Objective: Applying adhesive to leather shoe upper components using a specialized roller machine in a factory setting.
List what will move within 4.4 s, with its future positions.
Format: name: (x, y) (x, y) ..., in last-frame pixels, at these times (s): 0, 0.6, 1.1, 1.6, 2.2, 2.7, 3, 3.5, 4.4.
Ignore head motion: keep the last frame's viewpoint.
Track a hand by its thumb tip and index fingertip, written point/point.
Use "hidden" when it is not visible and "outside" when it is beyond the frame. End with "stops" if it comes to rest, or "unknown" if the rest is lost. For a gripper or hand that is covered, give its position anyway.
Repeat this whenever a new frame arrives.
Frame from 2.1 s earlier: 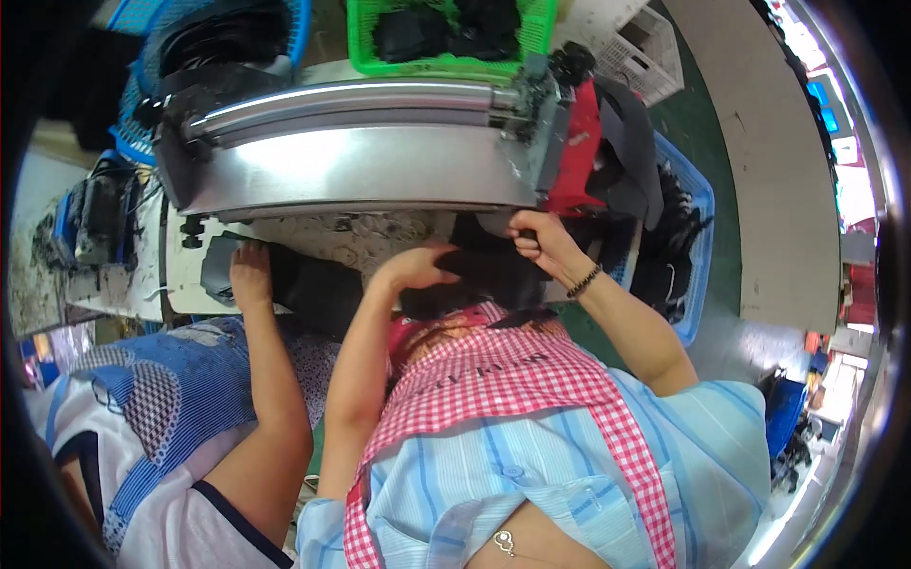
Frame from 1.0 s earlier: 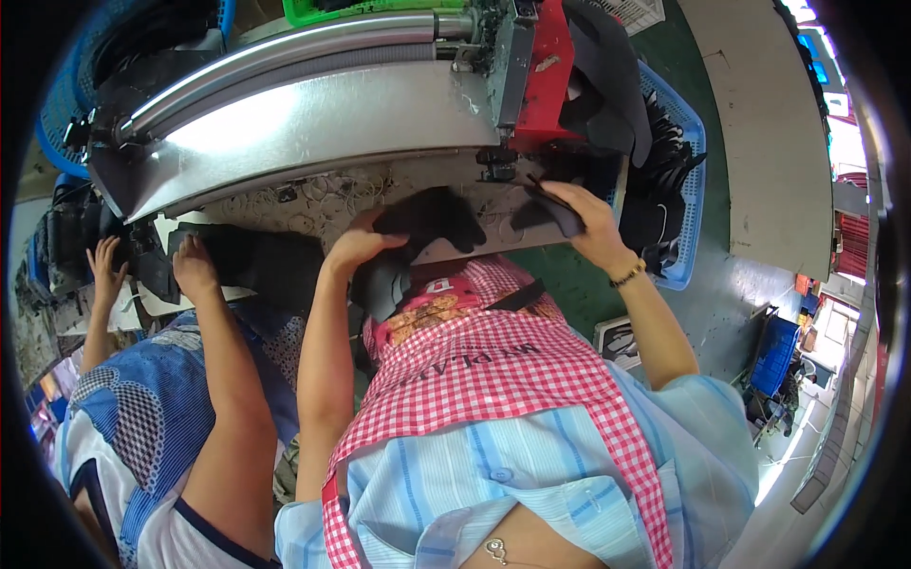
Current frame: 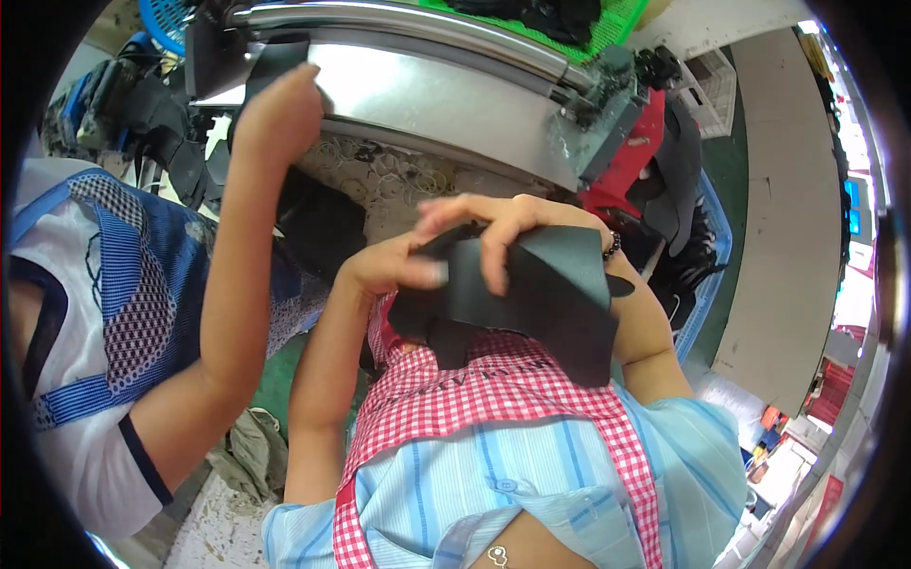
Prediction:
stack of black leather pieces: (477, 292) (470, 241) (481, 248) stops
black leather shoe piece: hidden hidden hidden (440, 186) outside (643, 14) (739, 53) (749, 178) (721, 213)
left hand: (437, 281)/(464, 255) (450, 239)/(446, 204) (476, 246)/(480, 225) (416, 162)/(404, 191) (488, 238)/(480, 220) (479, 242)/(482, 230) (478, 246)/(480, 234) (513, 262)/(526, 236) (691, 201)/(676, 180)
right hand: (538, 290)/(493, 282) (602, 231)/(596, 210) (420, 3)/(444, 28) outside/(424, 15) outside unknown

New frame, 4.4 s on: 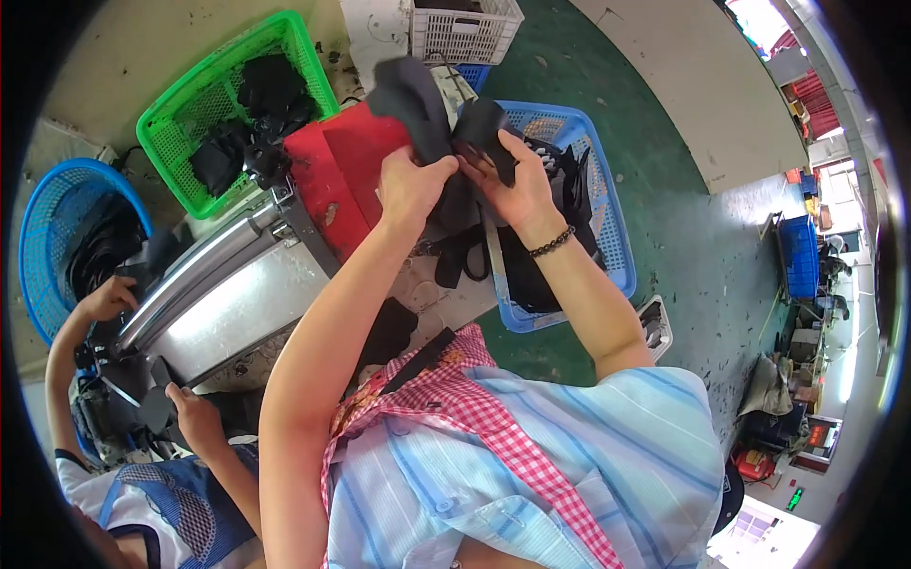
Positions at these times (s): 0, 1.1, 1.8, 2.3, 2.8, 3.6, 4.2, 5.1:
pile of dark grey leather uppers: (427, 142) (430, 293) stops
black leather shoe piece: (484, 135) (521, 86) (361, 192) stops
black leather shoe piece: hidden hidden (362, 361) (338, 375) (290, 359) (211, 231) (216, 179) (238, 86)
left hand: (450, 161)/(430, 155) (404, 339)/(403, 307) (351, 366)/(346, 350) (307, 366)/(309, 365) (280, 381)/(291, 379) (251, 386)/(253, 388) (264, 370)/(270, 372) (301, 400)/(290, 401)
right hand: (500, 132)/(483, 125) (520, 116)/(519, 90) (377, 349)/(367, 335) (331, 347)/(337, 345) (278, 308)/(284, 300) (173, 182)/(173, 183) (227, 243)/(250, 226) (291, 74)/(260, 62)

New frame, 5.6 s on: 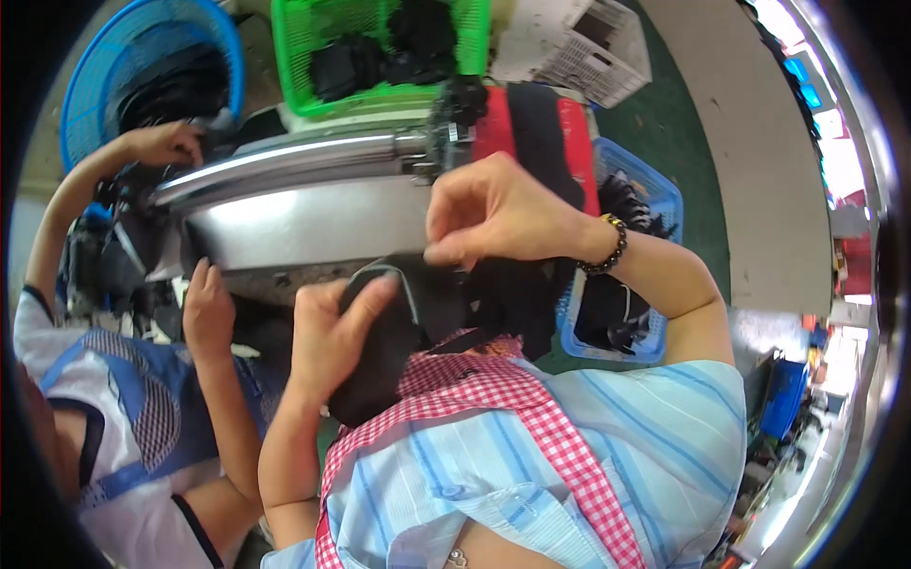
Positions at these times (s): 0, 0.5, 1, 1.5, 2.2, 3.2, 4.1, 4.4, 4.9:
black leather shoe piece: (391, 320) (368, 326) (335, 250) (245, 171) hidden hidden hidden hidden hidden
black leather shoe piece: hidden hidden hidden (354, 305) (333, 234) hidden (509, 158) stops
black leather shoe piece: hidden hidden hidden hidden hidden hidden (422, 327) (366, 295) (337, 290)
left hand: (391, 294)/(390, 299) (363, 302)/(374, 313) (342, 281)/(330, 256) (331, 293)/(336, 279) (328, 246)/(331, 265) (383, 302)/(361, 287) (382, 332)/(372, 330) (321, 293)/(330, 324) (318, 303)/(325, 342)
right hand: (438, 260)/(425, 234) (379, 246)/(367, 225) (328, 131)/(364, 139) (305, 180)/(311, 173) (344, 159)/(374, 126) (336, 97)/(345, 89) (445, 317)/(418, 258) (355, 248)/(348, 234) (364, 211)/(327, 200)

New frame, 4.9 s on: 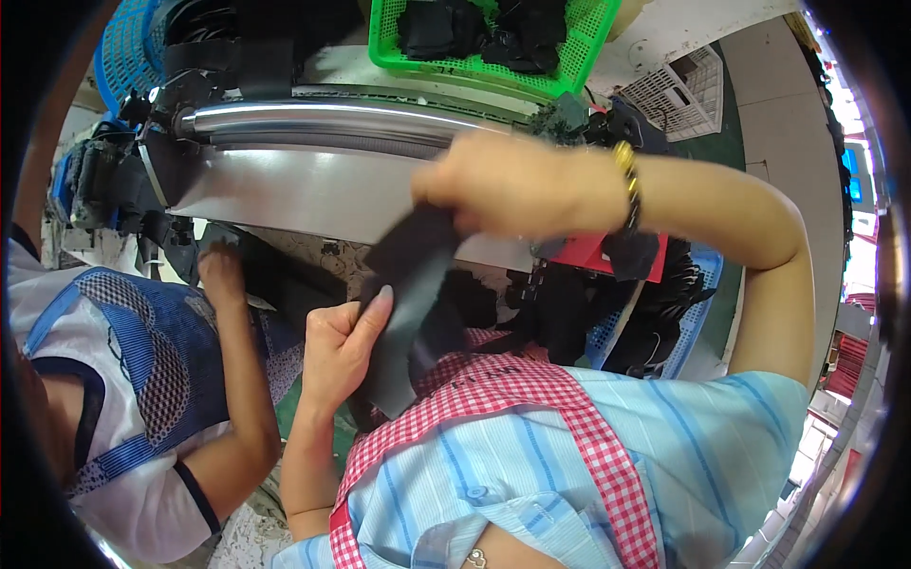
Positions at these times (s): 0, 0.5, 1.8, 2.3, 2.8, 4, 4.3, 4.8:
black leather shoe piece: (410, 292) (415, 142) hidden hidden hidden hidden hidden hidden
black leather shoe piece: hidden (384, 304) (389, 280) (413, 252) (449, 53) (616, 1) (637, 175) (641, 207)
black leather shoe piece: hidden hidden hidden hidden (379, 310) (435, 318) (420, 284) (411, 210)
left hand: (382, 297)/(379, 338) (380, 302)/(372, 284) (364, 285)/(375, 305) (415, 226)/(423, 260) (375, 271)/(384, 287) (417, 340)/(413, 315) (416, 283)/(412, 255) (381, 203)/(359, 209)
right hand: (462, 215)/(422, 189) (434, 88)/(425, 69) (414, 206)/(436, 168) (479, 83)/(510, 60) outside outside (642, 246)/(633, 224) (427, 107)/(434, 120)

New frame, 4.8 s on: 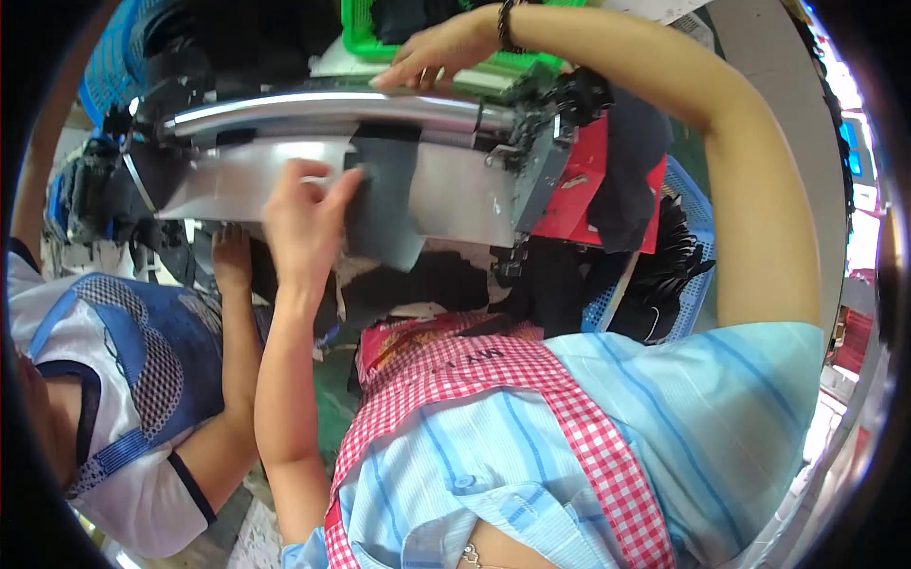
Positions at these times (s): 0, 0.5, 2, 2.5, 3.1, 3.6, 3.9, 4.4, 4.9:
black leather shoe piece: hidden hidden (401, 280) (382, 297) (359, 211) (390, 1) hidden hidden hidden
black leather shoe piece: hidden hidden hidden hidden hidden (374, 262) (366, 201) (413, 3) hidden
black leather shoe piece: hidden hidden hidden hidden hidden hidden hidden (358, 246) (391, 105)
left hand: (350, 188)/(330, 196) (418, 291)/(411, 266) (355, 280)/(352, 267) (359, 284)/(363, 295) (355, 210)/(359, 249) (351, 249)/(365, 263) (348, 209)/(348, 214) (342, 227)/(327, 216) (406, 286)/(392, 256)
right hand: (387, 88)/(400, 101) outside (383, 39)/(356, 21) (436, 270)/(433, 206) (411, 111)/(451, 84) outside (388, 103)/(423, 90) outside (418, 23)/outside

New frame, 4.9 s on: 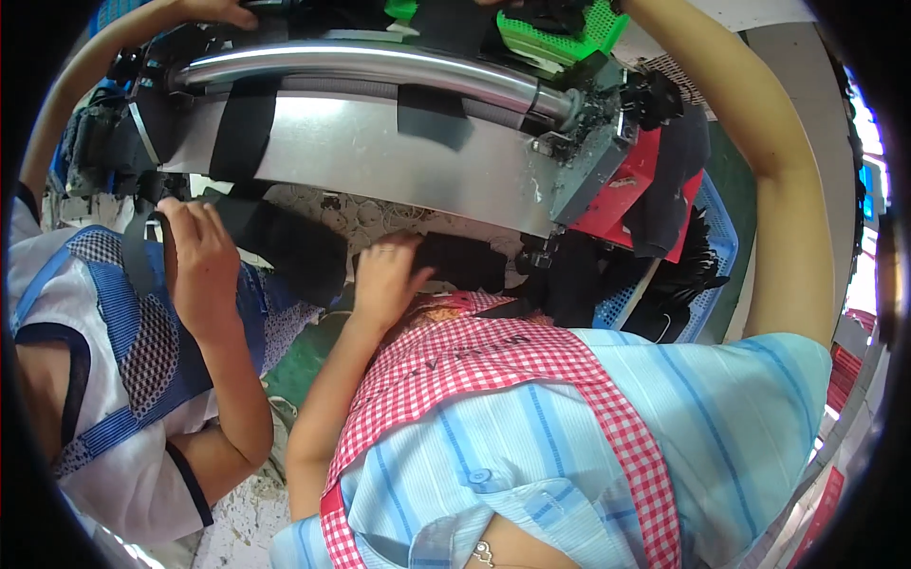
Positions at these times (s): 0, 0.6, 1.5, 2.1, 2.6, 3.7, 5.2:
black leather shoe piece: (438, 78) (682, 165) (677, 149) (677, 149) hidden hidden hidden
black leather shoe piece: hidden hidden (382, 247) (446, 37) (664, 174) (664, 174) hidden
left hand: (424, 266)/(413, 234) (423, 279)/(426, 265) (376, 245)/(392, 251) (504, 273)/(496, 234) (501, 286)/(507, 277) (422, 266)/(413, 240) (336, 249)/(351, 260)
right hand: (482, 0)/outside (661, 216)/(651, 167) (488, 292)/(466, 251) outside (597, 308)/(596, 246) outside (534, 314)/(527, 273)

